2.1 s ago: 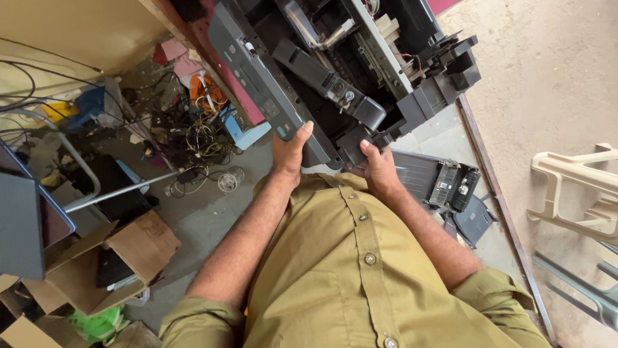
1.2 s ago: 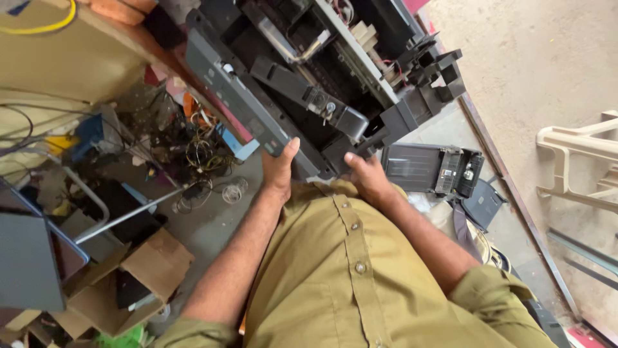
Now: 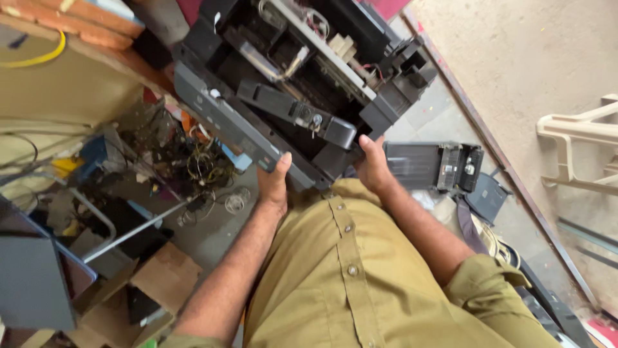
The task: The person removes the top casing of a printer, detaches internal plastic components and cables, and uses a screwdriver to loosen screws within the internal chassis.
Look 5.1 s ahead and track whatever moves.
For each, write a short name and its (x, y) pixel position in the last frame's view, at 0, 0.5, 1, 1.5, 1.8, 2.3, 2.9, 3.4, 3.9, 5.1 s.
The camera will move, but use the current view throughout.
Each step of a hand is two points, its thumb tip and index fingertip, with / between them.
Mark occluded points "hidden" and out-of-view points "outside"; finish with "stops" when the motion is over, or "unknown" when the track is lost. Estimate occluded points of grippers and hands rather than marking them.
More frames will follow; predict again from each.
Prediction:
black printer with open chassis: (301, 85) (293, 89) (300, 83) (285, 64) (287, 62) (291, 69) (293, 81) (280, 89) (285, 76) (292, 79)
left hand: (287, 159)/(273, 143) (286, 161)/(272, 150) (288, 158)/(274, 142) (263, 142)/(270, 133) (264, 144)/(272, 132) (259, 149)/(268, 142) (261, 156)/(270, 149) (235, 159)/(240, 152) (229, 153)/(230, 155) (248, 148)/(226, 144)
right hand: (364, 139)/(371, 120) (365, 136)/(358, 123) (369, 142)/(360, 136) (343, 151)/(335, 131) (333, 152)/(324, 139) (384, 139)/(380, 113) (414, 65)/(397, 65) (385, 90)/(384, 84) (400, 82)/(400, 71) (401, 117)/(383, 67)

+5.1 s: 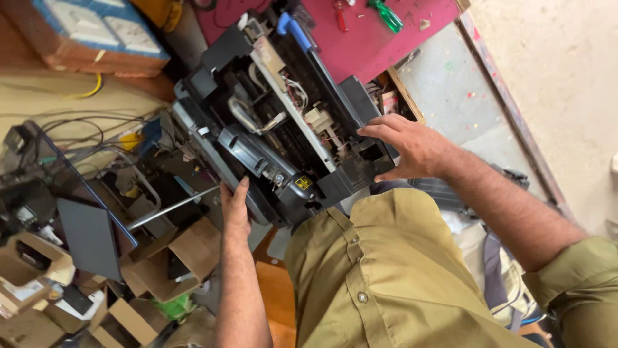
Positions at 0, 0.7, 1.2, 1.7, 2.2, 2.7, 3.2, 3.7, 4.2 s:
black printer with open chassis: (285, 126) (273, 128) (281, 113) (278, 115) (279, 112) (275, 107) (285, 107) (273, 117) (274, 114)
left hand: (244, 180)/(231, 169) (241, 182)/(232, 166) (244, 193)/(253, 166) (252, 191)/(257, 169) (255, 188)/(261, 167) (253, 182)/(258, 160) (221, 183)/(187, 174) (339, 128)/(343, 127) (337, 143)/(330, 139)
right hand: (380, 180)/(364, 132) (375, 175)/(353, 120) (390, 162)/(441, 122) (322, 202)/(324, 207) (323, 195)/(323, 202) (373, 158)/(370, 165) (381, 153)/(396, 140) (374, 161)/(387, 145) (375, 165)/(389, 145)

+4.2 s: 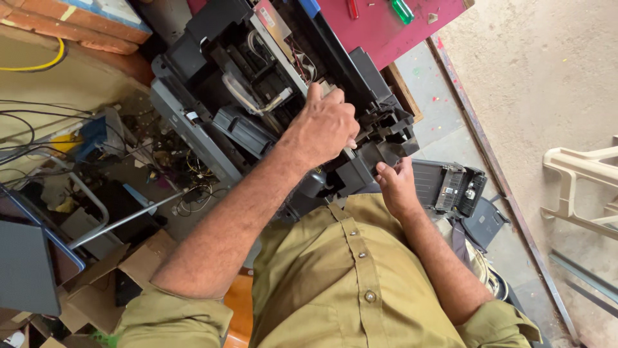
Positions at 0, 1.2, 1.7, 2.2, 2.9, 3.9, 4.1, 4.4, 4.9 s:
black printer with open chassis: (280, 108) (287, 104) (292, 101) (287, 102) (281, 108) (294, 117) (301, 115) (307, 114) (288, 108)
left hand: (352, 141)/(344, 137) (344, 138)/(347, 146) (338, 129)/(332, 130) (338, 106)/(335, 108) (330, 72)/(325, 56) outside outside outside outside
right hand: (380, 165)/(390, 146) (371, 169)/(385, 153) (372, 169)/(388, 147) (368, 169)/(386, 150) (370, 160)/(387, 146) (366, 171)/(383, 150) (375, 176)/(385, 153) (376, 167)/(379, 149) (389, 179)/(384, 158)

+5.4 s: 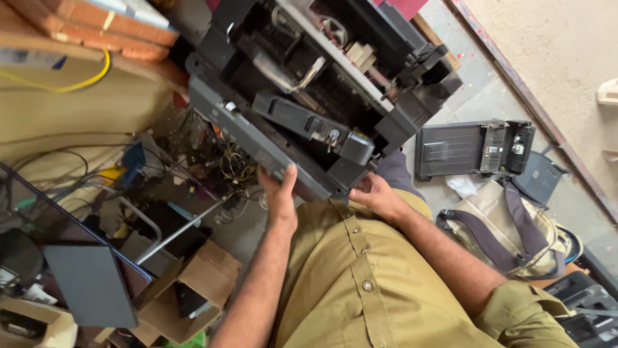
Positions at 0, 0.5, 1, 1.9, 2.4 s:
black printer with open chassis: (319, 85) (318, 88) (323, 81) (315, 66) (336, 56)
left hand: (293, 169)/(272, 155) (298, 164)/(286, 147) (297, 160)/(286, 144) (288, 145)/(295, 133) (283, 121)/(284, 112)
right hand: (350, 193)/(344, 172) (346, 188)/(343, 173) (363, 182)/(352, 157) (355, 173)/(350, 150) (345, 169)/(344, 137)

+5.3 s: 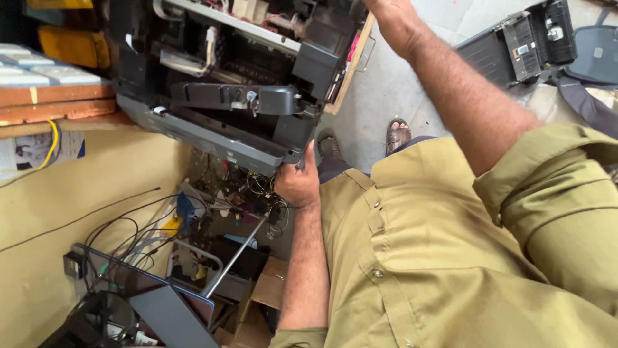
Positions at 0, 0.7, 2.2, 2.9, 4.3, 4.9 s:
black printer with open chassis: (237, 58) (246, 53) (261, 58) (256, 59) (253, 55) (228, 68)
left hand: (312, 141)/(298, 152) (296, 167)/(302, 139) (304, 168)/(308, 147) (308, 170)/(302, 147) (298, 178)/(270, 145) (256, 252)/(234, 240)
right hand: outside (313, 143)/(305, 140) (322, 145)/(309, 132) (327, 148)/(309, 128) (309, 159)/(296, 134) (305, 156)/(299, 140)

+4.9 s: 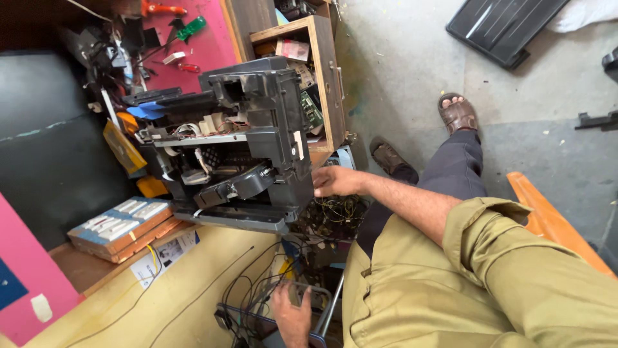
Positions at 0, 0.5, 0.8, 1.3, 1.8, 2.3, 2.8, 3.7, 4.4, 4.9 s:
black printer with open chassis: (230, 150) (222, 171) (222, 171) (222, 171) (222, 171) (222, 171) (229, 182) (226, 182) (230, 194) (232, 196)
left hand: (308, 290)/(287, 283) (309, 292)/(296, 288) (317, 272)/(306, 267) (315, 262)/(305, 254) (251, 279)/(247, 273) (231, 171)/(193, 159) (245, 142)/(219, 141) (248, 151)/(226, 148) (249, 154)/(232, 151) (251, 154)/(232, 154)
right hand: (319, 192)/(314, 178) (426, 176)/(434, 157) (451, 205)/(462, 182) (402, 194)/(408, 177) (414, 197)/(424, 177) (323, 133)/(316, 104) (274, 127)/(263, 108) (250, 131)/(230, 120) (251, 147)/(235, 145) (250, 145)/(235, 144)

